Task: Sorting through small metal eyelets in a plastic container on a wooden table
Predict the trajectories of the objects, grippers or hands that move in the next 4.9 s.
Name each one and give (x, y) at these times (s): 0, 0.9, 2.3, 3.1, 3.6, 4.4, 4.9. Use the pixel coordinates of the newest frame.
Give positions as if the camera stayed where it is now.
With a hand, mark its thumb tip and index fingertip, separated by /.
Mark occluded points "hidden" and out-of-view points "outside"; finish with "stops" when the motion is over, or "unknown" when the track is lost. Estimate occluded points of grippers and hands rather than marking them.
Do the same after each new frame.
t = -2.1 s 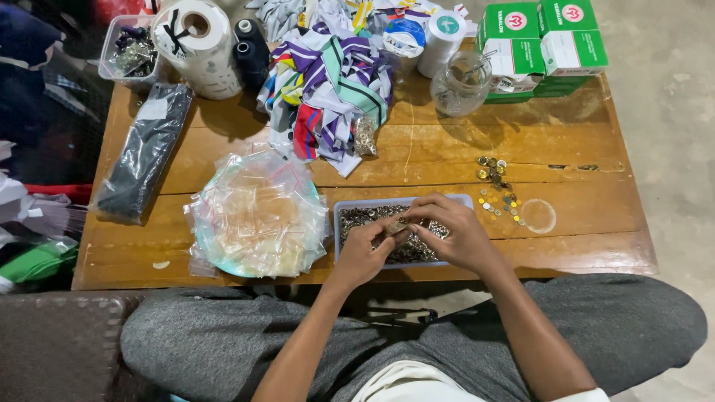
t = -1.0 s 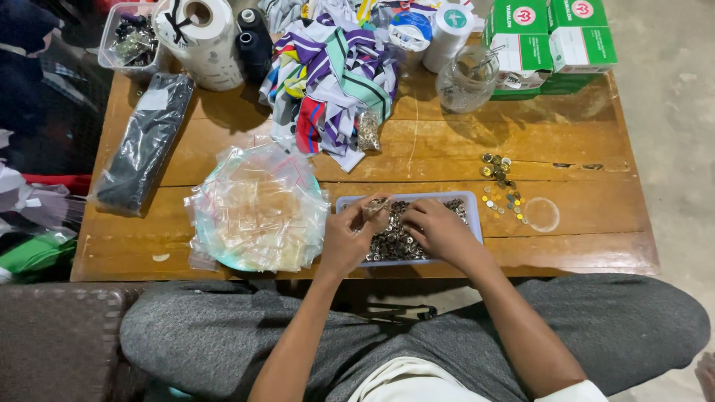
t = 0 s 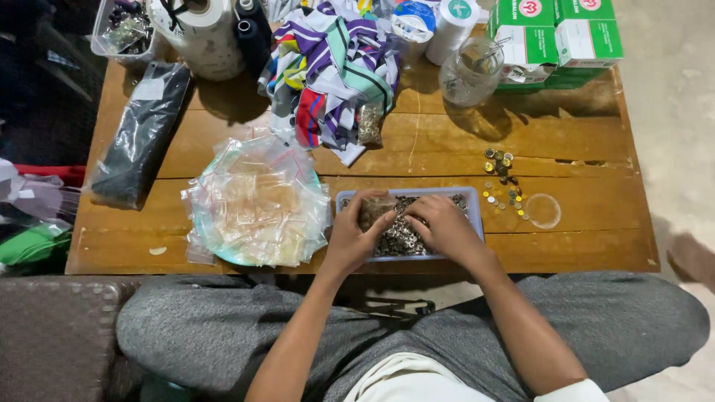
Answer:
small clear plastic bag of eyelets: (377, 209) (391, 224) (383, 210) (400, 226) (396, 227) stops
left hand: (399, 216)/(387, 195) (407, 236)/(404, 215) (394, 212)/(391, 204) (409, 235)/(412, 224) (406, 231)/(410, 220) (406, 232)/(408, 221) (401, 229)/(410, 216)
right hand: (409, 220)/(406, 216) (405, 231)/(396, 219) (424, 235)/(421, 225) (417, 225)/(414, 217) (410, 231)/(404, 221) (409, 231)/(401, 222) (413, 221)/(408, 216)

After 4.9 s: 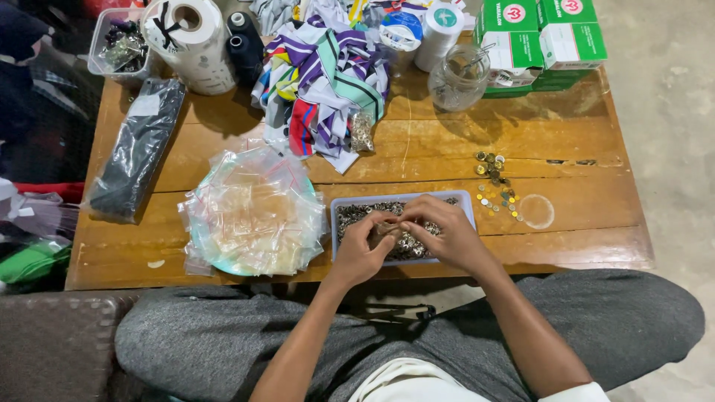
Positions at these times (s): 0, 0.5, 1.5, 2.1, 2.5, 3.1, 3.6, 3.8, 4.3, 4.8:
left hand: (392, 233)/(400, 219) (384, 230)/(393, 218) (400, 232)/(386, 206) (397, 235)/(392, 221) (395, 238)/(396, 223) (384, 231)/(387, 217) (396, 224)/(388, 212) (396, 225)/(389, 223) stops
right hand: (404, 225)/(398, 220) (409, 219)/(402, 208) (407, 254)/(403, 241) (414, 215)/(412, 211) (405, 222)/(397, 215) (416, 218)/(402, 199) (403, 233)/(395, 220) (414, 238)/(401, 223) (414, 227)/(405, 214) (415, 231)/(408, 215)

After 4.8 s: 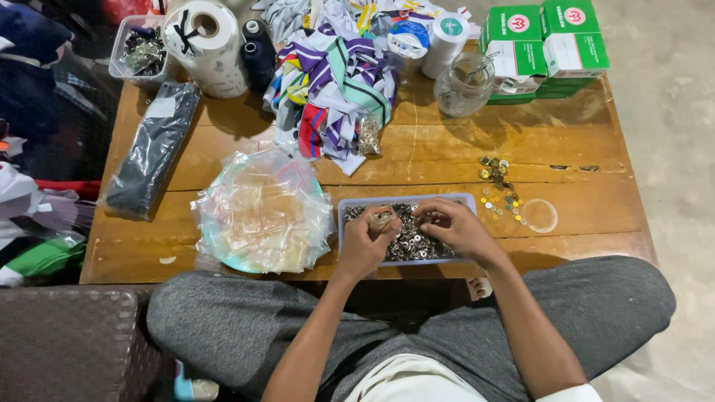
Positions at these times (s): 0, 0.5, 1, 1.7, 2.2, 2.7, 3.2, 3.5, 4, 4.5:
small clear plastic bag of eyelets: (382, 224) (381, 225) (387, 224) (389, 225) (395, 225) (381, 220) (380, 221) (381, 221) (395, 231) (396, 225)
left hand: (398, 222)/(396, 223) (402, 225)/(396, 224) (405, 225)/(401, 221) (412, 230)/(401, 223) (410, 232)/(407, 211) (397, 222)/(392, 209) (397, 218)/(394, 214) (401, 220)/(396, 217) (414, 240)/(406, 223) (414, 234)/(403, 214)
right hand: (420, 231)/(414, 215) (423, 230)/(415, 214) (415, 222)/(410, 213) (419, 217)/(411, 208) (426, 209)/(420, 200) (423, 226)/(417, 217) (422, 221)/(421, 213) (414, 219)/(416, 212) (408, 225)/(406, 218) (423, 211)/(417, 205)

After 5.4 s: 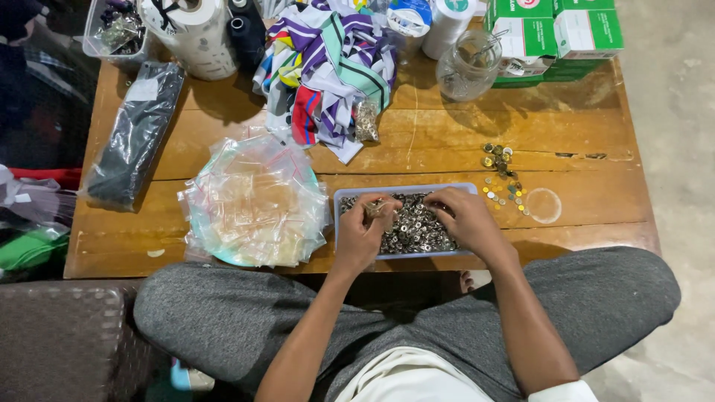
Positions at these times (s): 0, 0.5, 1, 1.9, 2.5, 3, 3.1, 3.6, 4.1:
small clear plastic bag of eyelets: (377, 210) (377, 211) (376, 210) (395, 228) (390, 228) (392, 221) (391, 220) (395, 219) (403, 225)
left hand: (393, 205)/(394, 202) (395, 210)/(389, 204) (394, 210)/(390, 206) (415, 231)/(406, 217) (406, 234)/(399, 216) (403, 226)/(404, 211) (402, 225)/(402, 210) (405, 225)/(408, 214) (403, 230)/(414, 212)
right hand: (433, 212)/(424, 201) (428, 209)/(422, 197) (422, 208)/(417, 195) (411, 221)/(410, 212) (404, 223)/(396, 216) (409, 229)/(397, 217) (409, 222)/(402, 212) (416, 218)/(408, 208) (417, 223)/(406, 212)

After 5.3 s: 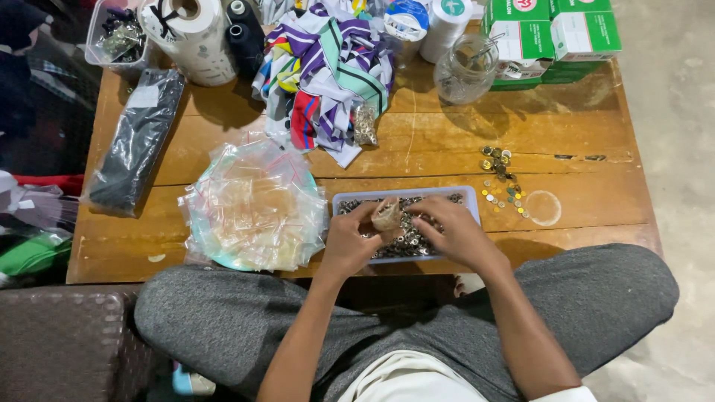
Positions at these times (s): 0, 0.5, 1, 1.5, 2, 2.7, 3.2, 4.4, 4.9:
small clear plastic bag of eyelets: (387, 214) (382, 214) (393, 224) (393, 229) (395, 225) (371, 216) (374, 217) (379, 219) (380, 219)
left hand: (401, 231)/(394, 205) (394, 222)/(394, 200) (414, 242)/(405, 218) (411, 244)/(403, 222) (402, 234)/(402, 213) (392, 216)/(383, 213) (390, 214)/(388, 215) (397, 218)/(390, 216) (397, 215)/(392, 218)
right hand: (413, 223)/(407, 209) (413, 232)/(406, 220) (413, 222)/(415, 213) (421, 227)/(405, 221) (418, 224)/(404, 212) (410, 230)/(403, 221) (412, 224)/(407, 214) (402, 227)/(402, 222) (406, 215)/(405, 205)

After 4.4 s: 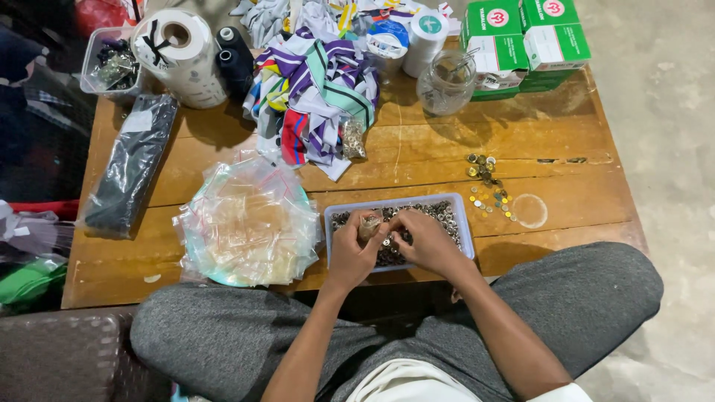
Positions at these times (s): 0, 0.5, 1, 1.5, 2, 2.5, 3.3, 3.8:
left hand: (386, 226)/(379, 225) (385, 223)/(381, 227) (393, 232)/(386, 226) (386, 244)/(388, 228) (385, 232)/(387, 216) (393, 237)/(390, 217) (395, 239)/(397, 220) (386, 229)/(386, 218)
right hand: (392, 235)/(392, 231) (395, 224)/(393, 213) (399, 222)/(402, 214) (394, 232)/(395, 219) (404, 223)/(399, 216) (396, 234)/(389, 224) (396, 229)/(392, 225) (393, 229)/(392, 221)

